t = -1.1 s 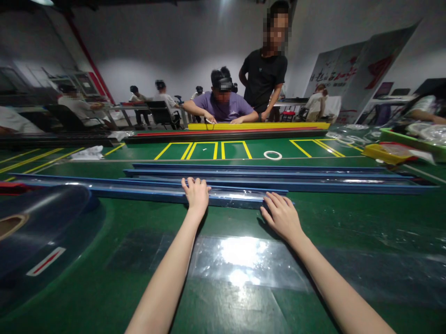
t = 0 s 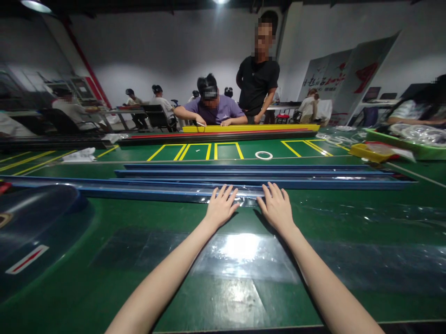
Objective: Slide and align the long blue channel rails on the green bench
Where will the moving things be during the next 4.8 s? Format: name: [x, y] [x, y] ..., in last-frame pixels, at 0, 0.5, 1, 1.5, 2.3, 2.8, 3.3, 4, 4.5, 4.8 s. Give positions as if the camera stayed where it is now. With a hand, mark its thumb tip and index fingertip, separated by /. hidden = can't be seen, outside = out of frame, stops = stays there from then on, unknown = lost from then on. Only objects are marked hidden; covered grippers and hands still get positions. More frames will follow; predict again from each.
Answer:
long blue channel rail: [136, 191] [141, 192] [142, 194] [140, 196] stops
left hand: [238, 204]/[238, 191] [232, 197]/[232, 188] [231, 196]/[237, 188] [246, 204]/[250, 195] [241, 203]/[246, 190] [241, 203]/[245, 190] [237, 202]/[239, 189] [237, 203]/[239, 193] [239, 203]/[243, 191] [235, 202]/[237, 193]
right hand: [259, 198]/[263, 186] [286, 191]/[286, 200] [272, 198]/[271, 204] [273, 200]/[270, 204] [271, 204]/[270, 200] [276, 202]/[273, 201] unknown

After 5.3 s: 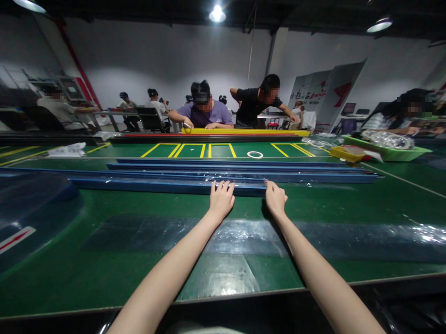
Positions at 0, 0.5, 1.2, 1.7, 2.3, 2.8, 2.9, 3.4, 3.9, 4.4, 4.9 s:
left hand: [232, 194]/[235, 185] [232, 194]/[236, 183] [232, 195]/[236, 185] [232, 195]/[235, 185] [231, 193]/[234, 184] [230, 194]/[233, 185] [230, 193]/[232, 185] [228, 192]/[229, 183] [228, 190]/[226, 184] stops

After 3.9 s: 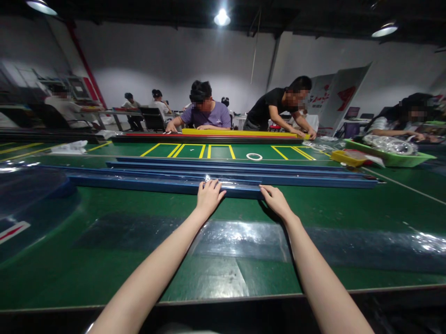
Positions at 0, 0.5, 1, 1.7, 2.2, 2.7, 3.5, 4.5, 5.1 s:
right hand: [261, 189]/[256, 188] [265, 185]/[260, 185] stops

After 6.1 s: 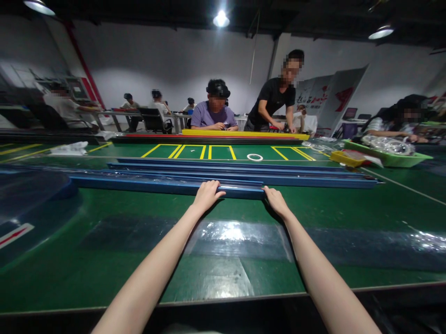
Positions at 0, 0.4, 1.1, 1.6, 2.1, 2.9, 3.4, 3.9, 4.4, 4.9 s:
long blue channel rail: [140, 184] [138, 183] [138, 184] [142, 187] [156, 187] stops
left hand: [225, 193]/[219, 189] [213, 188]/[208, 188] [213, 189]/[207, 189] [218, 191]/[211, 191] [221, 194]/[213, 190] [220, 193]/[211, 192] [220, 193]/[210, 193] [220, 194]/[211, 192] [217, 194]/[210, 192] [218, 194]/[209, 189]
right hand: [265, 188]/[260, 192] [264, 188]/[260, 194] [233, 192]/[229, 190] [241, 194]/[235, 192] [252, 194]/[258, 195] stops

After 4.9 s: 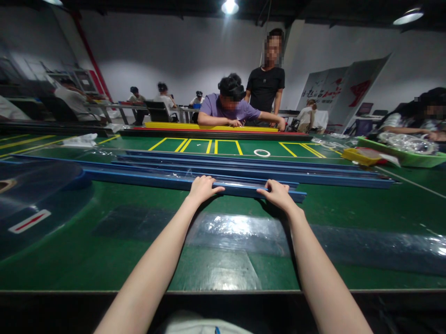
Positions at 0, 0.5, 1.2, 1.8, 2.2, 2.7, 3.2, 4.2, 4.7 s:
long blue channel rail: [163, 180] [163, 181] [163, 181] [165, 180] [176, 182] [178, 182] [178, 182] [187, 182] [203, 184]
left hand: [224, 189]/[215, 184] [224, 188]/[213, 184] [224, 189]/[214, 186] [224, 189]/[216, 185] [223, 188]/[217, 184] [223, 189]/[216, 187] [223, 188]/[216, 187] [224, 188]/[219, 183] [227, 191]/[224, 185]
right hand: [258, 188]/[266, 191] [258, 188]/[266, 192] [242, 189]/[241, 188] [243, 188]/[243, 189] [255, 184]/[262, 192] [261, 183]/[266, 192] [260, 183]/[262, 189] [250, 179]/[251, 190] [271, 180]/[271, 190]

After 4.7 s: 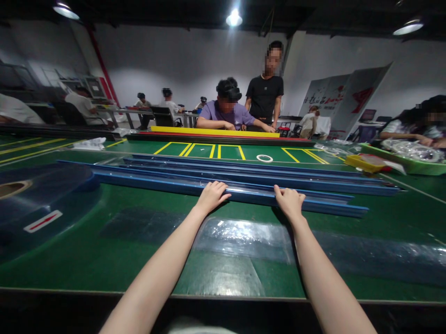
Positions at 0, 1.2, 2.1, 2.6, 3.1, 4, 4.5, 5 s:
long blue channel rail: [207, 188] [204, 188] [204, 188] [205, 189] [206, 189] [213, 190] [225, 192] [227, 192]
right hand: [275, 186]/[274, 196] [260, 191]/[261, 197] [255, 198]/[257, 197] [254, 192]/[255, 195] [249, 194]/[252, 197] [256, 193]/[259, 198] [268, 195]/[273, 199] [268, 188]/[270, 196]

